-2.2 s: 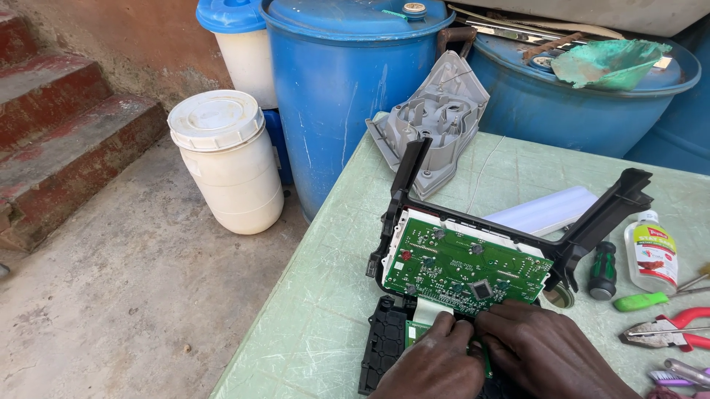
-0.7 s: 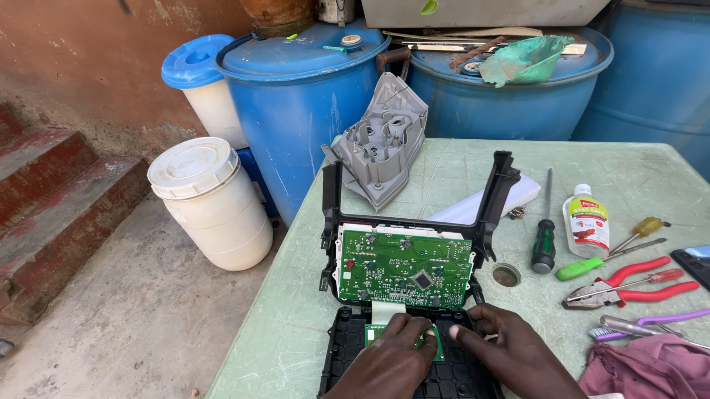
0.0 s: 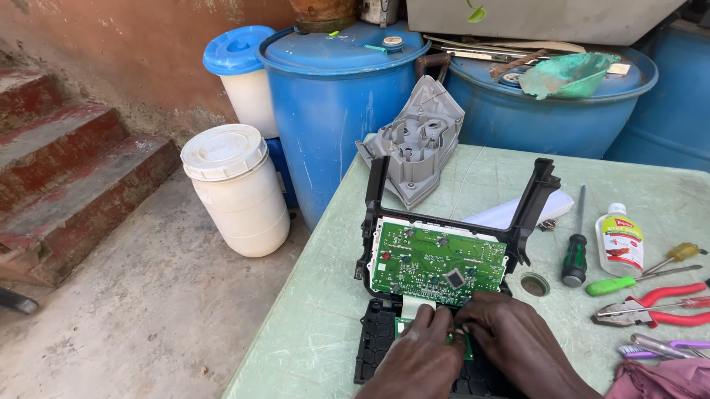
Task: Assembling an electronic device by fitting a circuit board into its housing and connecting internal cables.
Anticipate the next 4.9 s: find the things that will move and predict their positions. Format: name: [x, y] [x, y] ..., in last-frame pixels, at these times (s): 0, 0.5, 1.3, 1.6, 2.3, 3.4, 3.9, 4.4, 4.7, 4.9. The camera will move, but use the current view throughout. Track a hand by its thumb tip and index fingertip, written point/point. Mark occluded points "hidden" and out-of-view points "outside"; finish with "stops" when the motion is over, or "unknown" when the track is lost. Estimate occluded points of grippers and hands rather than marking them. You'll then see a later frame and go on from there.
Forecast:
black plastic frame with large green circuit board: [438, 262] [438, 262] [438, 262] [438, 262] [438, 262] [438, 262] [451, 268] [467, 271] [471, 297] [480, 308]
black housing panel with small green circuit board: [427, 352] [433, 353] [434, 354] [434, 353] [434, 353] [443, 351] [450, 349] [459, 354] [438, 366] [428, 374]
left hand: [453, 365]/[454, 345] [406, 345]/[394, 319] [414, 351]/[404, 322] [411, 340]/[405, 318] [431, 359]/[431, 329] [435, 355]/[447, 332] [436, 361]/[447, 351] [442, 392]/[463, 349] [392, 350]/[444, 358] [385, 337]/[436, 357]
right hand: [469, 324]/[457, 329] [471, 325]/[458, 328] [468, 325]/[458, 329] [468, 326]/[459, 329] [470, 325]/[461, 329] [527, 348]/[518, 350] [514, 363]/[512, 370] [598, 227]/[596, 230] [619, 261]/[590, 245] [618, 288]/[606, 280]

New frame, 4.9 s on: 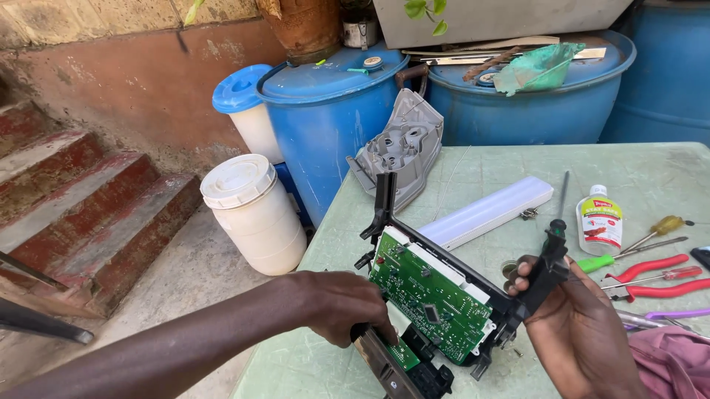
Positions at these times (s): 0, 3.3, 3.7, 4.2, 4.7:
black plastic frame with large green circuit board: [433, 295] [418, 294] [410, 284] stops
black housing panel with small green circuit board: [390, 357] [383, 351] [365, 350] [366, 354] [369, 355]
left hand: [351, 326]/[399, 342] [358, 359]/[395, 356] [345, 358]/[351, 354] [342, 358]/[352, 354] [352, 366]/[358, 360]
right hand: [552, 265]/[543, 259] [444, 376]/[438, 372] [413, 349]/[403, 345] [421, 355]/[399, 367] [403, 351]/[398, 350]

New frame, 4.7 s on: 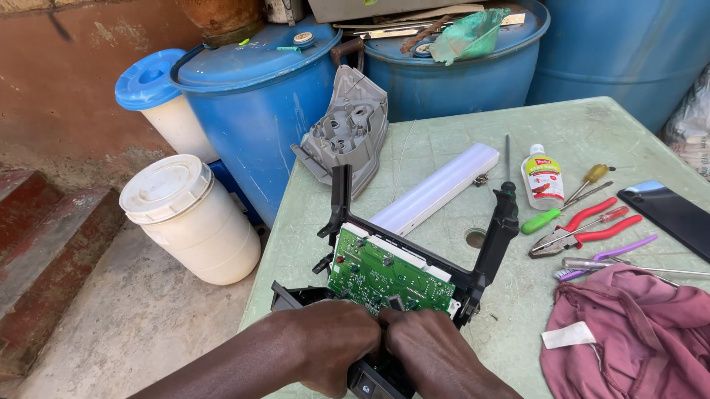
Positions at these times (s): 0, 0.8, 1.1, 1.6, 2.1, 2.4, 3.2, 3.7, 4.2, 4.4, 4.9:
left hand: [353, 384]/[357, 374] [340, 380]/[351, 373] [341, 379]/[347, 372] [341, 381]/[353, 373] [340, 384]/[348, 374] [337, 381]/[347, 374] [341, 381]/[345, 374] [339, 381]/[344, 373] [337, 382]/[345, 372] stops
right hand: [398, 349]/[393, 349] [372, 388]/[388, 353] [386, 376]/[395, 358] [376, 392]/[401, 363] [392, 366]/[400, 362] [370, 398]/[396, 362] [397, 362]/[405, 361] outside/[399, 364] [390, 377]/[403, 362] [390, 379]/[404, 362] [399, 362]/[404, 360]

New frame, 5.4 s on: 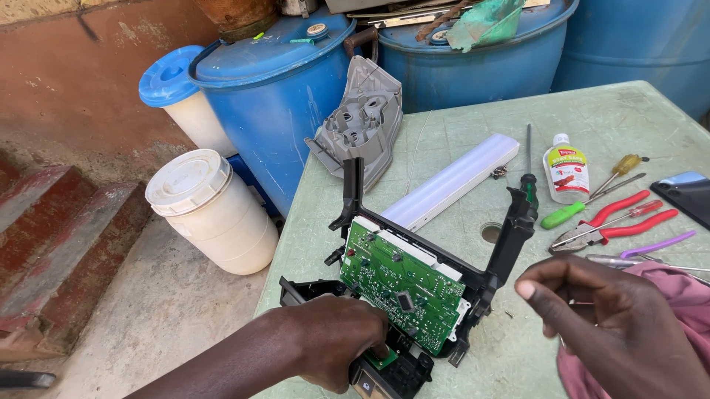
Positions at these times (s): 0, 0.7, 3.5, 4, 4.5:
black plastic frame with large green circuit board: [402, 283] [418, 294] [421, 343] [413, 349] [424, 332]
black housing panel with small green circuit board: [372, 355] [382, 360] [348, 283] [353, 278] [379, 265]
left hand: [345, 380]/[387, 361] [351, 362]/[383, 366] [344, 321]/[338, 312] [341, 309]/[328, 292] [362, 286]/[353, 272]
right hand: [515, 299]/[506, 298] [465, 329]/[467, 285] unknown

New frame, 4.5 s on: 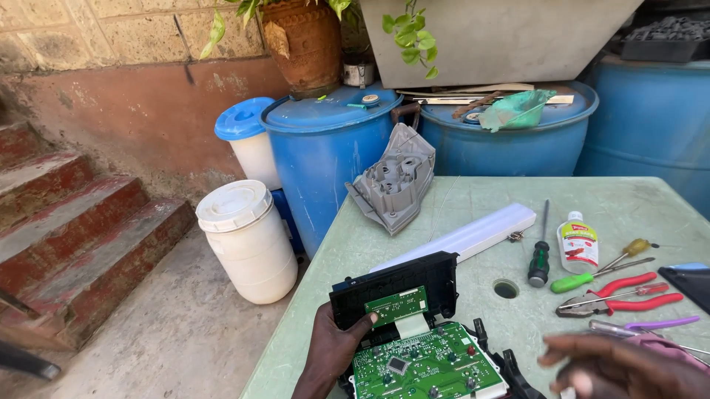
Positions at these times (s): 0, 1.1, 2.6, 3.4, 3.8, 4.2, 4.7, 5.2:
black plastic frame with large green circuit board: [427, 366] [441, 336] [446, 347] [443, 339] stops
black housing panel with small green circuit board: [395, 297] [434, 281] [434, 282] [423, 281] [419, 279] stops
left hand: [378, 313]/[372, 300] [411, 288]/[392, 274] [411, 292]/[406, 277] [406, 289]/[384, 280] stops

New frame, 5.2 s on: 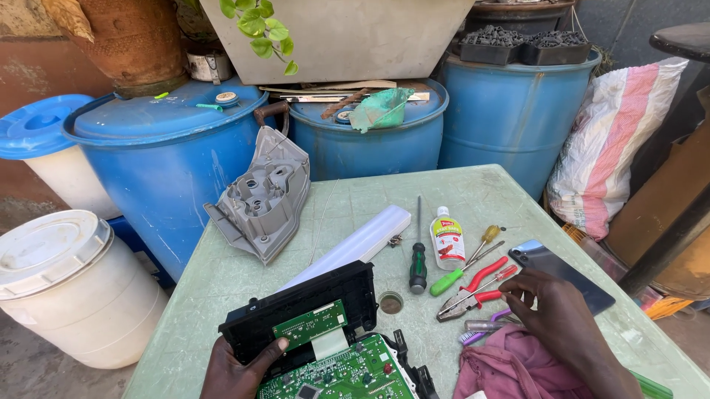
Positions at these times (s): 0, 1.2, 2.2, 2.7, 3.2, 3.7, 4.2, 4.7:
black plastic frame with large green circuit board: [335, 377] [319, 375] [322, 381] [314, 387] [303, 379] stops
black housing panel with small green circuit board: [303, 315] [260, 296] [277, 302] [278, 303] [281, 296] stops
left hand: [284, 337]/[260, 325] [251, 330]/[229, 310] [259, 331]/[253, 315] [260, 333]/[254, 316] [258, 331]/[255, 316] [258, 331]/[256, 316] [259, 331]/[256, 312] [264, 330]/[256, 316]
right hand: [503, 298]/[500, 299] [451, 365]/[420, 346] [415, 395]/[420, 392] [327, 321]/[330, 319] [311, 306]/[305, 286] [310, 306]/[304, 296] [314, 315]/[308, 292] [315, 304]/[313, 291]

